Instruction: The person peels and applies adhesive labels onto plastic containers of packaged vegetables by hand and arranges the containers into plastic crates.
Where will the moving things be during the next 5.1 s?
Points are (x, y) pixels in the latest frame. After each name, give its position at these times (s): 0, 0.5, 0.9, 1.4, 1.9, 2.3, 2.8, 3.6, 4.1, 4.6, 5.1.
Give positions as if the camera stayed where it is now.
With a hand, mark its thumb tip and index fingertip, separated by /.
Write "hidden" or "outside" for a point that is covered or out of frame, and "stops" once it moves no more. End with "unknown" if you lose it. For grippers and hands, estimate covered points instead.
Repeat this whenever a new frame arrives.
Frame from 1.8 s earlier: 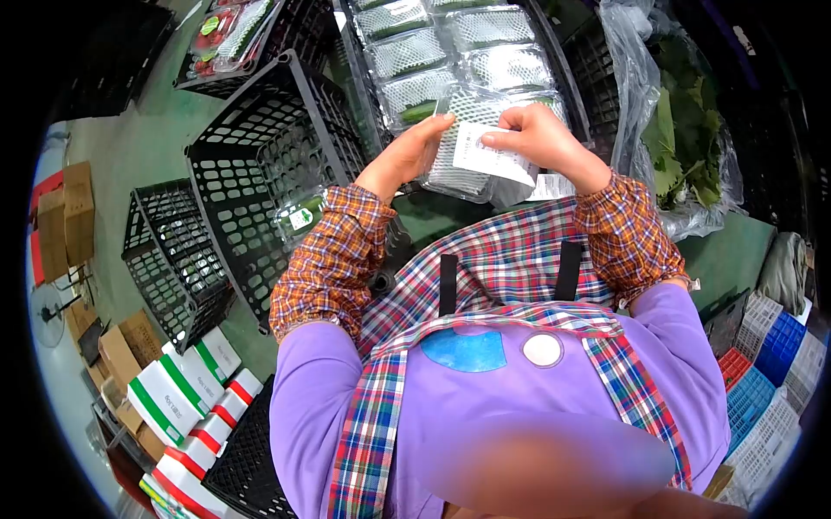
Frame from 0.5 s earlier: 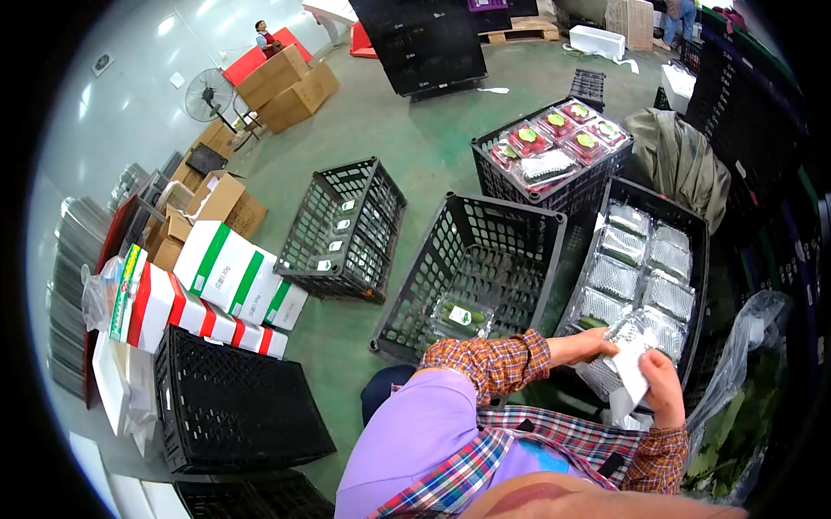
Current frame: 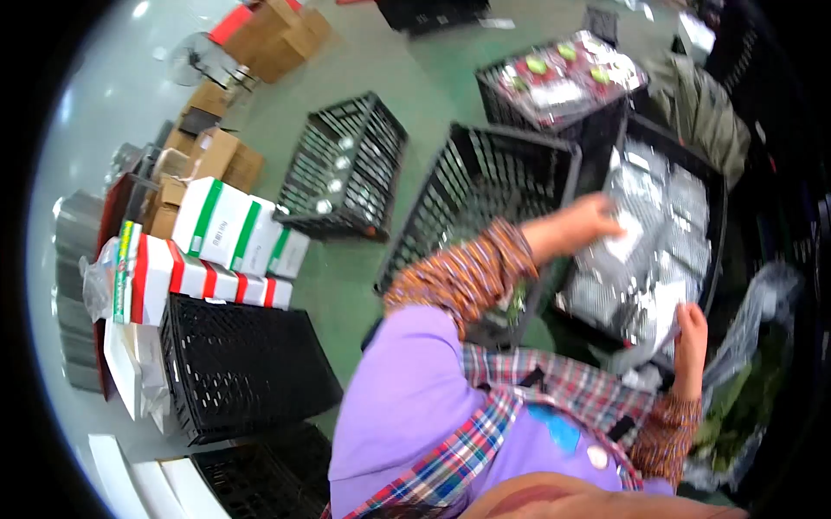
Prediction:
strip of white adhesive labels: (665, 318) (660, 318) (651, 318) (645, 320) (641, 319) (647, 305) (663, 326) (658, 322) (696, 318) (684, 309) (668, 316)
clear plastic box of cucumbers: (621, 241) (492, 215) (540, 222) (532, 220) (528, 235) stops
clear plastic box of cucumbers: (617, 257) (617, 257) (617, 257) (617, 257) (617, 257) (617, 257) (617, 257) (617, 257) (617, 257) (616, 266) (623, 276)
left hand: (621, 233)/(618, 207) (485, 221)/(489, 199) (541, 241)/(526, 227) (538, 241)/(543, 202) (532, 248)/(535, 213) (626, 197)/(622, 192) (663, 300)/(662, 292) (665, 302)/(660, 299) (620, 266)/(618, 247) (615, 271)/(616, 238) (632, 262)/(630, 254)
right hand: (682, 305)/(679, 314) (675, 305)/(669, 311) (665, 305)/(661, 315) (656, 307)/(656, 320) (651, 305)/(651, 316) (658, 294)/(658, 305) (677, 305)/(675, 305) (671, 308)/(669, 316) (718, 306)/(709, 307) (702, 298)/(693, 300) (680, 302)/(674, 303)

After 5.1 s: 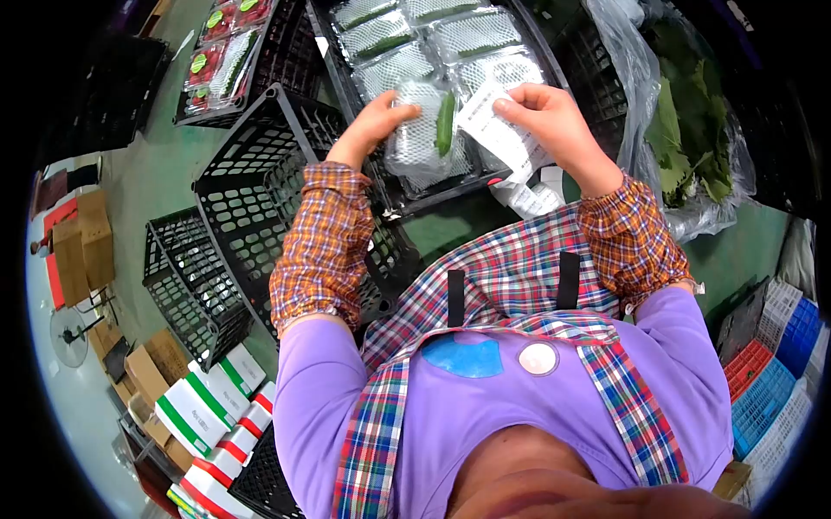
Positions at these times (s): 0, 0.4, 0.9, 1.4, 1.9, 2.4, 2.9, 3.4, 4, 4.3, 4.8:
strip of white adhesive labels: (501, 132) (498, 167) (498, 174) (507, 172) (485, 155) (490, 140) (489, 139) (482, 149) (477, 150) (478, 160) (509, 134)
clear plastic box of cucumbers: (426, 131) (462, 160) (462, 165) (469, 168) (435, 155) (273, 198) (290, 190) (294, 195) (291, 202) stops
left hand: (420, 110)/(416, 101) (445, 130)/(457, 116) (445, 129)/(459, 124) (471, 161)/(470, 132) (441, 146)/(442, 117) (272, 198)/(261, 177) (285, 196)/(281, 189) (317, 192)/(295, 176) (273, 152)/(284, 146) (470, 147)/(466, 137) (486, 120)/(477, 120)
right hand: (499, 105)/(496, 110) (476, 148)/(498, 147) (473, 162)/(499, 154) (479, 157)/(507, 150) (485, 129)/(495, 139) (492, 107)/(501, 123) (489, 109)/(500, 125) (479, 120)/(496, 134) (480, 120)/(497, 137) (484, 132)/(500, 147) (519, 100)/(531, 116)

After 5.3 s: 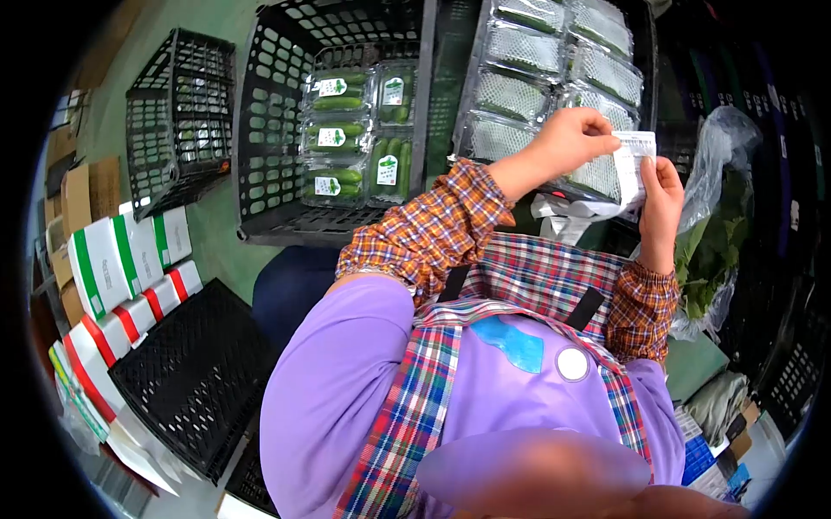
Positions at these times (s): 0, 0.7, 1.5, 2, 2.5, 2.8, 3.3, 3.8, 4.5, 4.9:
strip of white adhesive labels: (632, 169) (657, 167) (659, 166) (636, 174) (612, 193) (610, 195) (639, 197) (642, 184) (619, 181) (610, 177)
clear plastic box of cucumbers: (592, 174) (590, 166) (594, 166) (613, 137) (596, 167) (595, 177) (586, 148) (362, 97) (352, 124) (346, 132)
left hand: (617, 143)/(609, 141) (580, 160)/(556, 151) (598, 153)/(566, 137) (589, 134)/(593, 108) (585, 140)/(584, 132) (591, 151)/(589, 142) (584, 145)/(589, 126) (359, 97)/(357, 76) (346, 126)/(340, 108) (388, 142)/(380, 107)
right hand: (648, 161)/(640, 160) (677, 163)/(668, 154) (676, 162)/(668, 153) (650, 166)/(644, 170) (614, 173)/(623, 184) (611, 174)/(620, 183) (653, 169)/(645, 184) (668, 167)/(649, 161) (643, 160)/(630, 164) (631, 155)/(621, 164)

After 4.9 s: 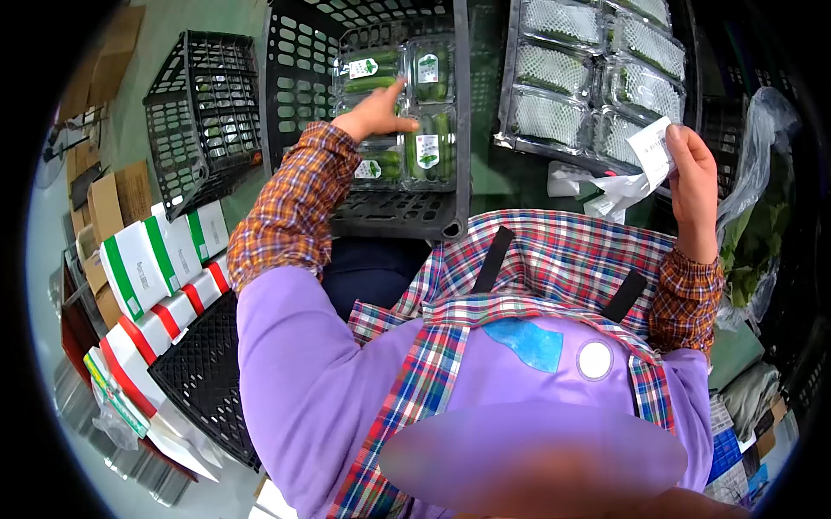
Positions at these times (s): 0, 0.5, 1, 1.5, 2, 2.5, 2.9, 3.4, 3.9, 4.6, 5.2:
strip of white adhesive labels: (652, 153) (638, 158) (633, 175) (655, 160) (647, 167) (644, 160) (650, 164) (635, 171) (636, 177) (656, 197) (646, 150)
clear plastic box of cucumbers: (645, 91) (645, 91) (645, 91) (645, 91) (642, 90) (633, 93) (622, 108) (625, 148) (624, 154) (600, 120) (372, 151)
left hand: (417, 122)/(405, 86) (455, 13)/(455, 16) (625, 153)/(618, 141) (648, 103)/(637, 106) (638, 120)/(628, 64) (631, 127)/(622, 109) (621, 95)/(609, 81) (624, 107)/(621, 112) (623, 155)/(617, 124) (588, 101)/(590, 77) (349, 167)/(353, 140)
right hand: (673, 129)/(663, 139) (652, 142)/(649, 148) (642, 155)/(641, 163) (665, 152)/(658, 146) (656, 160)/(653, 156) (654, 148)/(648, 142) (659, 153)/(655, 158) (634, 154)/(643, 163) (635, 156)/(645, 161) (666, 178)/(658, 177) (668, 151)/(659, 159)

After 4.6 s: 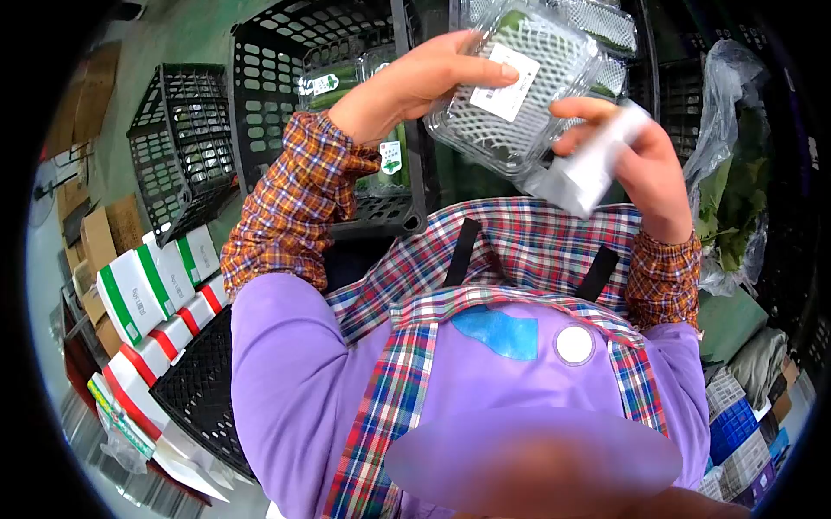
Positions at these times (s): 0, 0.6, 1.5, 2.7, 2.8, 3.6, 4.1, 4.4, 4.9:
strip of white adhesive labels: (597, 158) (589, 116) (566, 123) (566, 114) (561, 112) (550, 130) (532, 136) (523, 132) (528, 128)
clear plastic box of cucumbers: (334, 127) (334, 127) (334, 127) (334, 127) (334, 127) (335, 131) (325, 123) (327, 42) (339, 44)
clear plastic box of cucumbers: (514, 88) (333, 159) (333, 174) stops
left hand: (511, 76)/(518, 54) (316, 178)/(317, 152) (339, 204)/(365, 153) (355, 70)/(341, 69) (354, 72)/(341, 68) (340, 154)/(337, 129) (318, 128)/(311, 110) (316, 46)/(319, 21) (332, 44)/(329, 30)
right hand: (604, 137)/(597, 137) (612, 112)/(605, 122) (585, 117)/(584, 128) (579, 106)/(579, 116) (573, 104)/(575, 116) (564, 121)/(569, 130) (538, 126)/(551, 136) (529, 121)/(534, 133) (533, 119)/(535, 126)

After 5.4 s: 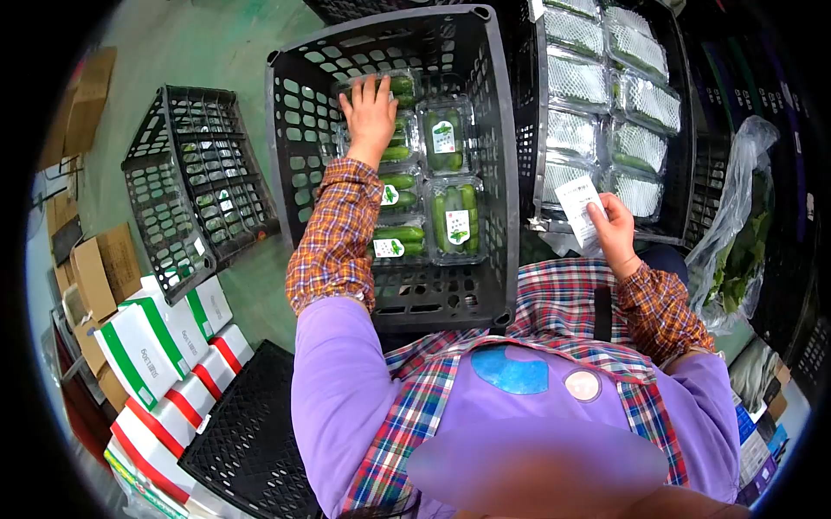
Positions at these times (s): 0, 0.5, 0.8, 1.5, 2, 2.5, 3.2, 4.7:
strip of white adhesive labels: (580, 211) (573, 209) (541, 251) hidden hidden hidden hidden hidden
clear plastic box of cucumbers: (387, 139) (387, 139) (387, 139) (370, 148) hidden hidden hidden (386, 150)
left hand: (394, 100)/(387, 76) (372, 97)/(343, 89) (362, 99)/(336, 104) (406, 129)/(389, 121) (407, 143)/(397, 135) (390, 147)/(386, 132) (378, 228)/(363, 220) (384, 266)/(384, 233)
right hand: (588, 205)/(592, 211) (590, 196)/(592, 196) (421, 85)/(424, 68) (389, 82)/(415, 75) (391, 86)/(425, 81) (402, 77)/(421, 77) (402, 140)/(405, 130) (414, 225)/(412, 210)

